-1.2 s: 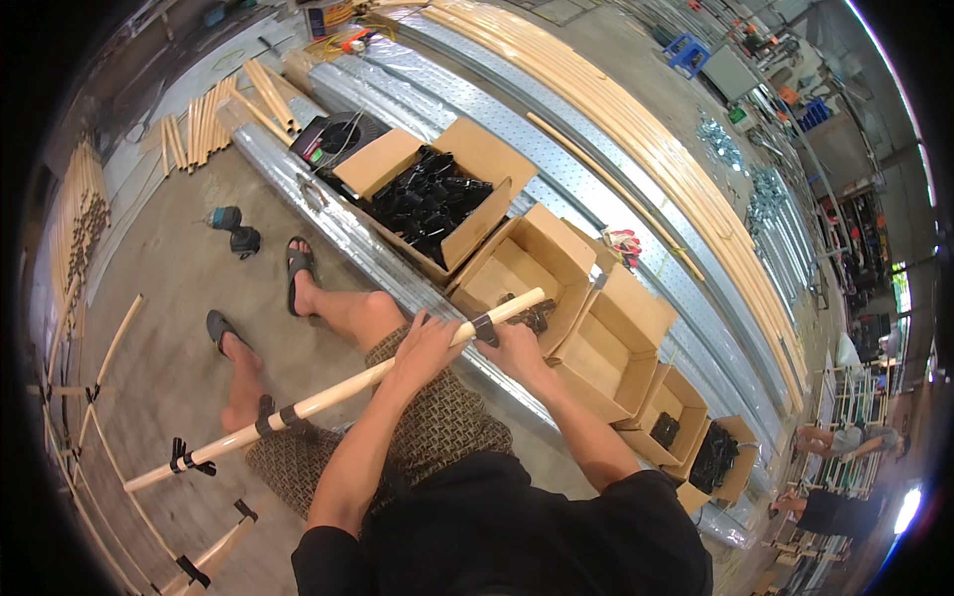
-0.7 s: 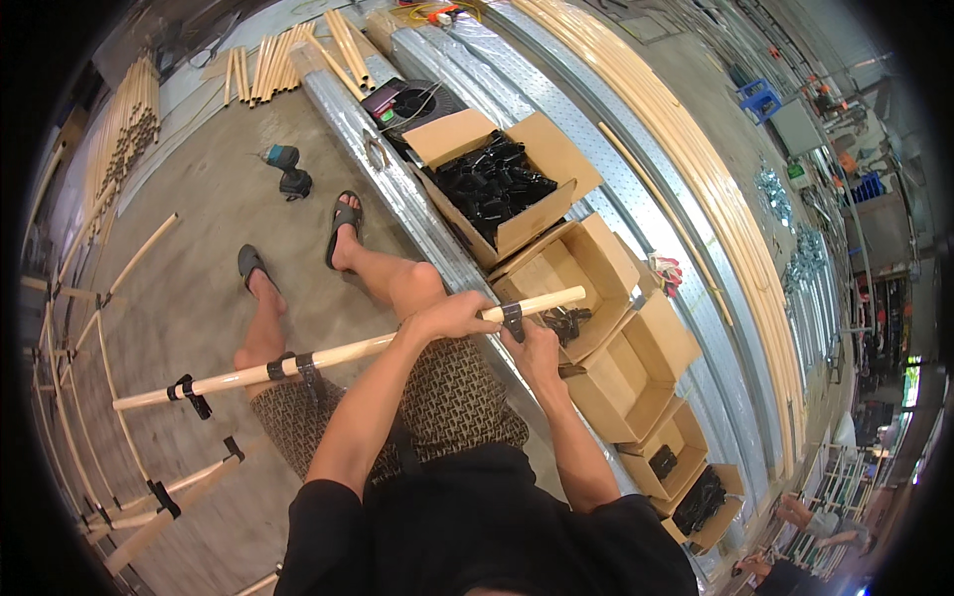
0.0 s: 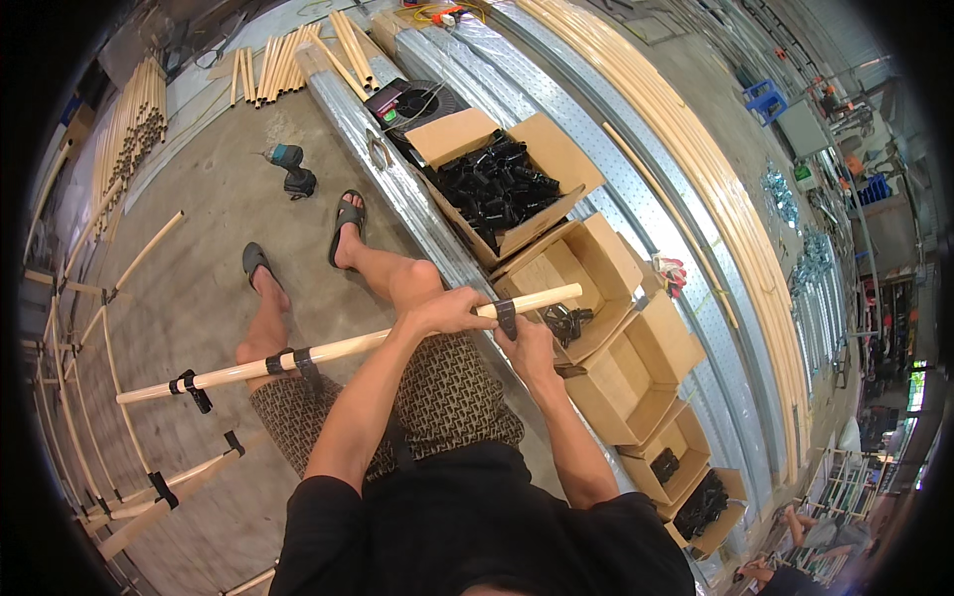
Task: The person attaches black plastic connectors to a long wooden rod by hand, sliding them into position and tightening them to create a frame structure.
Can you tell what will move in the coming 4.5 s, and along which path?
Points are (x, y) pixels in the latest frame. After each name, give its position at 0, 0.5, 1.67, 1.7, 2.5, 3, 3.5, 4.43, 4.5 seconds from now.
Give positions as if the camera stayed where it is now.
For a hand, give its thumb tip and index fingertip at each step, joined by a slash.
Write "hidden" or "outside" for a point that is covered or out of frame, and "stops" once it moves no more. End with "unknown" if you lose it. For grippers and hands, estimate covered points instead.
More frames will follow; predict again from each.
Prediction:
long wooden rod with black connectors: (350, 347) (354, 344) (391, 335) (400, 334) (374, 336) (351, 348) (340, 342) (319, 323) (319, 321)
left hand: (494, 323)/(487, 314) (494, 323)/(488, 316) (503, 341)/(506, 322) (501, 340)/(504, 318) (505, 339)/(507, 323) (528, 349)/(530, 331) (532, 339)/(531, 324) (513, 304)/(513, 287) (513, 300)/(512, 283)
right hand: (495, 326)/(513, 331) (505, 332)/(503, 326) (500, 328)/(504, 318) (497, 328)/(502, 317) (507, 326)/(514, 324) (527, 343)/(533, 332) (530, 339)/(527, 323) (507, 295)/(513, 285) (506, 286)/(518, 281)

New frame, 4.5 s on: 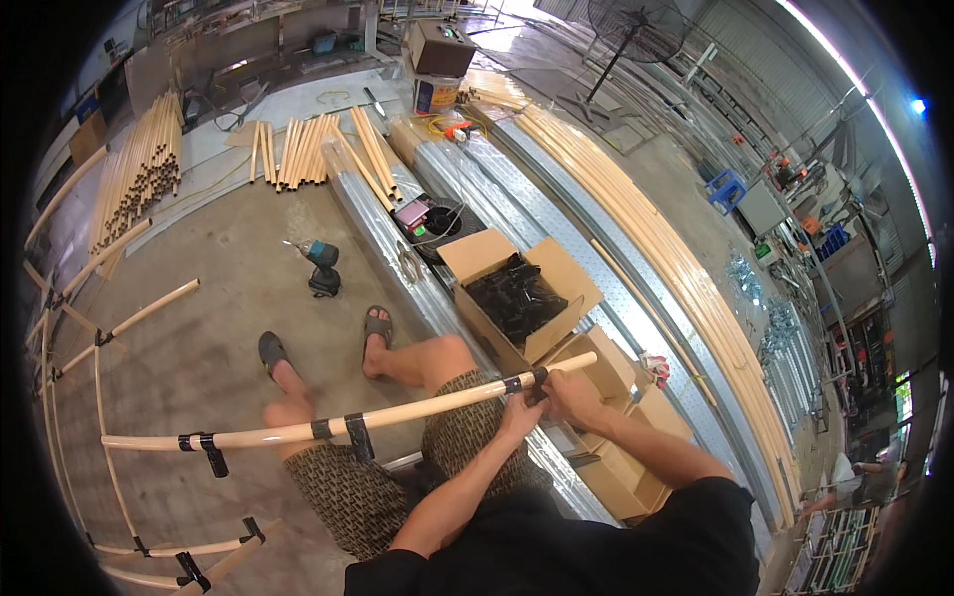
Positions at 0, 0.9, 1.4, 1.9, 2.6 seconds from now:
long wooden rod with black connectors: (370, 420) (363, 350) (402, 217) (419, 89) (528, 251)
left hand: (549, 401)/(545, 388) (524, 366)/(525, 357) (480, 201)/(480, 208) (426, 95)/(424, 105) (523, 259)/(521, 265)
right hand: (546, 391)/(556, 385) (518, 352)/(528, 351) (515, 395)/(518, 396) (498, 495)/(503, 497) outside

